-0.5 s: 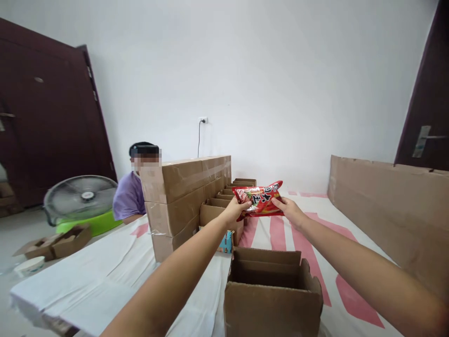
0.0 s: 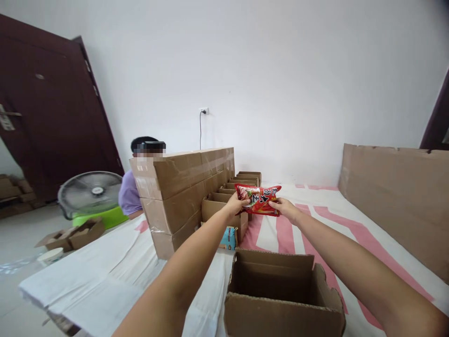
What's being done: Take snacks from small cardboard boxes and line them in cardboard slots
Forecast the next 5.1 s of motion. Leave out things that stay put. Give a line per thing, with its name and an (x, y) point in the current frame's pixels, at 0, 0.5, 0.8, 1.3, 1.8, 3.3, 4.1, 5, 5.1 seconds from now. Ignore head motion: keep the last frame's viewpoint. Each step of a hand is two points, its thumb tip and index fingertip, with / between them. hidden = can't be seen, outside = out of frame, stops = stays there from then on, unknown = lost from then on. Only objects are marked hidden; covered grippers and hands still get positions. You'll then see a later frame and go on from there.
open small cardboard box: (281, 298) (281, 298) (281, 298) (286, 311) (277, 312) (209, 243) stops
red snack packet: (258, 199) (263, 203) (300, 194) outside outside (205, 292) (195, 279) (201, 280) (204, 278)
right hand: (265, 202)/(268, 202) (265, 201)/(267, 200) (307, 192)/(302, 192) outside outside (224, 317)/(230, 280) (241, 274)/(246, 266) unknown

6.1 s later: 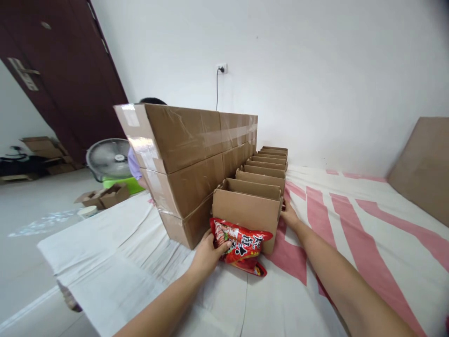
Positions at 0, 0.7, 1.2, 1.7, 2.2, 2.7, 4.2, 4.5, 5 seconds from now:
red snack packet: (240, 246) (234, 240) (234, 237) (236, 239) (235, 241) (237, 242) (239, 242) (239, 242) (239, 238)
left hand: (229, 240)/(223, 238) (223, 236)/(217, 229) (224, 234)/(219, 230) (225, 240)/(215, 224) (225, 238)/(214, 222) (225, 239)/(215, 223) stops
right hand: (272, 209)/(276, 196) (276, 215)/(276, 213) (275, 216)/(274, 210) (273, 218)/(273, 209) (270, 214)/(277, 197) (274, 194)/(274, 183) (271, 197)/(276, 181) (274, 204)/(274, 193) (278, 251)/(273, 215)

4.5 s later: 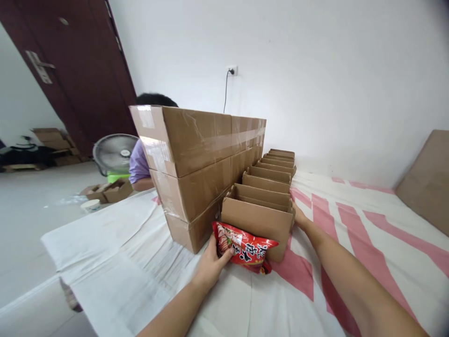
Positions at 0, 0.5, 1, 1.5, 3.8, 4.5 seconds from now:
open small cardboard box: (258, 219) (258, 220) (253, 212) (254, 215) (252, 203) (252, 203)
red snack packet: (244, 249) (242, 248) (245, 246) (240, 241) (244, 229) (243, 233)
left hand: (231, 246)/(221, 227) (232, 245)/(223, 229) (232, 247)/(223, 229) (225, 245)/(219, 230) (236, 264)/(236, 235) (233, 256)/(234, 235)
right hand: (280, 211)/(280, 200) (284, 261)/(280, 223) (270, 252)/(280, 216) (272, 249)/(279, 218) (279, 204)/(280, 195) (277, 220)/(276, 211)

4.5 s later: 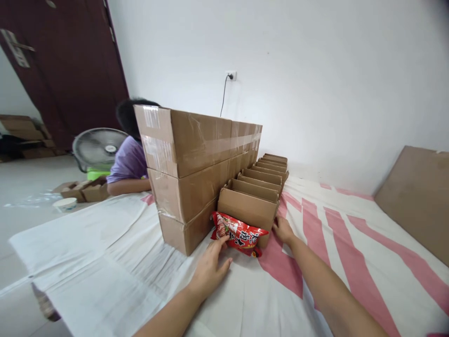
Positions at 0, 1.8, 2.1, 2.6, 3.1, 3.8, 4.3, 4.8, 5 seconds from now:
left hand: (226, 258)/(229, 237) (229, 265)/(232, 243) (228, 265)/(231, 244) (228, 265)/(231, 245) (227, 265)/(231, 246) (227, 264)/(231, 242) (231, 267)/(234, 237) (210, 272)/(216, 249) (138, 232)/(130, 210)
right hand: (270, 223)/(268, 214) (270, 198)/(274, 184) (278, 196)/(281, 186) (276, 196)/(281, 186) (267, 203)/(279, 188) (268, 205)/(272, 194) (279, 237)/(280, 228) (291, 278)/(291, 256) (290, 277)/(291, 256)

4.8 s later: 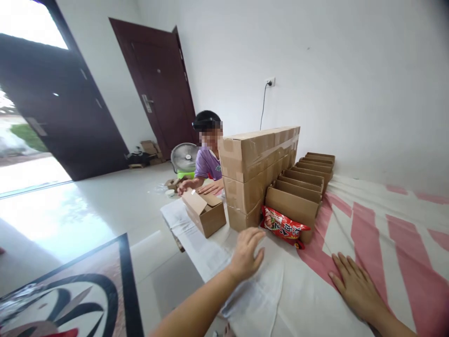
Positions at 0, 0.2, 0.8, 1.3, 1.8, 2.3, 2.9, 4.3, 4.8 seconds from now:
small taped cardboard box: (205, 212) (205, 212) (209, 214) (209, 214) (207, 212) (207, 211) (204, 209) outside outside
left hand: (258, 245)/(262, 231) (216, 212)/(210, 198) (217, 213)/(215, 205) (214, 212)/(215, 203) (213, 215)/(216, 203) (216, 214)/(215, 204) (217, 221)/(223, 199) outside (318, 296)/(323, 281)
right hand: (331, 274)/(333, 256) (330, 273)/(333, 255) (330, 272)/(333, 255) (329, 271)/(333, 255) (329, 271)/(333, 255) (329, 271)/(333, 255) (330, 270)/(333, 255) outside/(356, 299) outside

